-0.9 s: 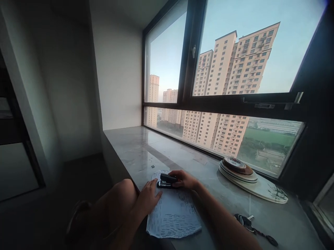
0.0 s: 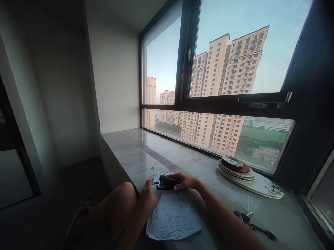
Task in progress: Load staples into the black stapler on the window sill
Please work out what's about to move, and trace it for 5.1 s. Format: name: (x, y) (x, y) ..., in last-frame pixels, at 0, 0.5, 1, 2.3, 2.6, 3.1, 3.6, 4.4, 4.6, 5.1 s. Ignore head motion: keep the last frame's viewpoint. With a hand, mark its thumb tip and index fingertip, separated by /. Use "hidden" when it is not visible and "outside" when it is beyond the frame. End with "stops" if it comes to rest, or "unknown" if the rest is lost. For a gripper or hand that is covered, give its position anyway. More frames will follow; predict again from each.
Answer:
black stapler with orange button: (167, 183) (159, 178) (157, 175) (168, 184) stops
small strip of staples: (152, 168) (152, 168) (152, 168) (152, 168) (152, 168) (148, 173) (149, 177) (151, 182) (152, 184) (152, 185)
left hand: (157, 192)/(154, 179) (138, 178)/(141, 176) (138, 182)/(139, 178) unknown
right hand: (173, 189)/(166, 182) (163, 181)/(154, 175) (162, 180)/(154, 176) (182, 170)/(181, 170) (181, 171)/(180, 171) (180, 165)/(176, 165) (169, 173)/(168, 180) (170, 173)/(170, 181) stops

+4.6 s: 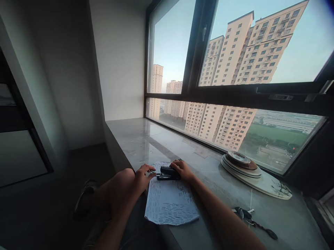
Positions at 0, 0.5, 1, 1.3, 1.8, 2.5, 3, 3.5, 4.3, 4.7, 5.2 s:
black stapler with orange button: (169, 173) (169, 173) (166, 174) (164, 174) (166, 175) (126, 185) (126, 185) (160, 176) (161, 174) (158, 175) (152, 174)
small strip of staples: hidden hidden (179, 160) (179, 160) (179, 160) (163, 158) (154, 157) stops
left hand: (156, 173)/(156, 171) (158, 175)/(158, 173) (154, 178)/(154, 169) (162, 185)/(159, 167) (151, 173)/(149, 168) (139, 168)/(139, 169) (140, 168)/(141, 169) (155, 175)/(158, 170) (144, 167)/(150, 166) (146, 166)/(150, 166) (141, 168)/(141, 167)

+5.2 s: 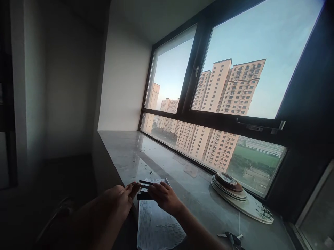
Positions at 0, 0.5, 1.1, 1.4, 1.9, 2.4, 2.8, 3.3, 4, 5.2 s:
black stapler with orange button: (149, 191) (159, 191) (159, 191) (159, 191) (159, 191) (159, 191) (159, 190) (159, 190) (159, 190) hidden
small strip of staples: hidden hidden (153, 194) hidden hidden hidden (170, 175) stops
small strip of staples: (151, 172) (151, 172) (151, 172) (151, 172) (150, 172) (145, 172) (142, 175) (141, 179) hidden hidden
left hand: (134, 185)/(135, 184) (135, 182)/(135, 185) (151, 190)/(150, 200) (139, 176)/(140, 179) (147, 178)/(153, 174) (143, 174)/(146, 175) (141, 172)/(142, 173) (141, 179)/(141, 176) (148, 189)/(149, 189) (147, 192)/(147, 185)
right hand: (154, 195)/(145, 193) (160, 194)/(161, 186) (157, 190)/(154, 188) (175, 182)/(175, 183) (174, 182)/(170, 176) (172, 179)/(168, 175) (160, 196)/(158, 189) stops

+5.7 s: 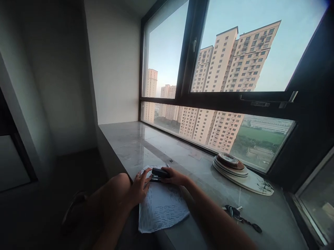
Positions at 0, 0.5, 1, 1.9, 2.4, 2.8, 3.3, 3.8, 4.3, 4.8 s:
black stapler with orange button: (160, 175) (174, 179) (160, 180) (160, 180) (162, 175) (163, 176) (159, 174) (154, 176) (161, 174) (172, 173)
left hand: (149, 183)/(152, 170) (144, 177)/(146, 172) (140, 175)/(141, 171) (151, 182)/(152, 172) (152, 181)/(153, 174) (151, 179)/(148, 171) (145, 174)/(143, 167) (138, 172)/(139, 169) (135, 171)/(135, 167) (151, 174)/(150, 169)
right hand: (162, 182)/(159, 176) (177, 165)/(175, 172) (171, 165)/(167, 161) (166, 166)/(164, 164) (166, 164)/(167, 172) (166, 165)/(165, 171) (161, 178)/(157, 172) (158, 179)/(152, 177) (162, 178)/(163, 173) (151, 183)/(147, 182)

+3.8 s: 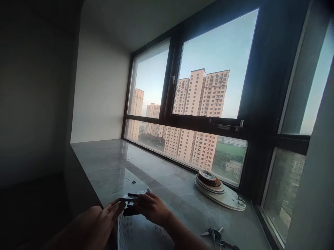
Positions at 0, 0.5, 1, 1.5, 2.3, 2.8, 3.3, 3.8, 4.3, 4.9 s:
black stapler with orange button: (136, 204) (143, 200) (154, 199) (154, 199) (154, 199) (143, 202) (149, 200) (149, 200) stops
small strip of staples: (134, 183) (134, 183) (134, 183) (134, 183) (130, 185) (126, 198) (129, 200) (129, 201) (128, 202) hidden
left hand: (116, 201)/(118, 198) (113, 200)/(113, 196) (133, 203)/(131, 196) (130, 191)/(130, 188) (129, 188)/(133, 186) (125, 194)/(128, 192) (131, 200)/(134, 195) (129, 203)/(133, 200) (129, 202)/(131, 200) (129, 208)/(132, 197)
right hand: (139, 208)/(133, 207) (145, 206)/(146, 200) (132, 215)/(127, 214) (149, 191)/(148, 192) (159, 188)/(157, 188) (144, 207)/(141, 199) stops

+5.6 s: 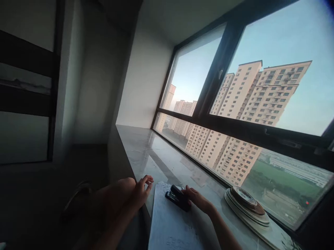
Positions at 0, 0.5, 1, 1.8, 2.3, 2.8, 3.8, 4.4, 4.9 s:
black stapler with orange button: (178, 198) (178, 198) (178, 198) (178, 198) (178, 198) (176, 194) (173, 189) (170, 183) (174, 194)
left hand: (153, 184)/(155, 181) (143, 181)/(145, 179) (145, 183)/(146, 179) (151, 184)/(154, 182) (159, 200)/(163, 194) (161, 202)/(164, 192) (153, 177)/(154, 177) (145, 180)/(146, 178) (173, 180)/(169, 178)

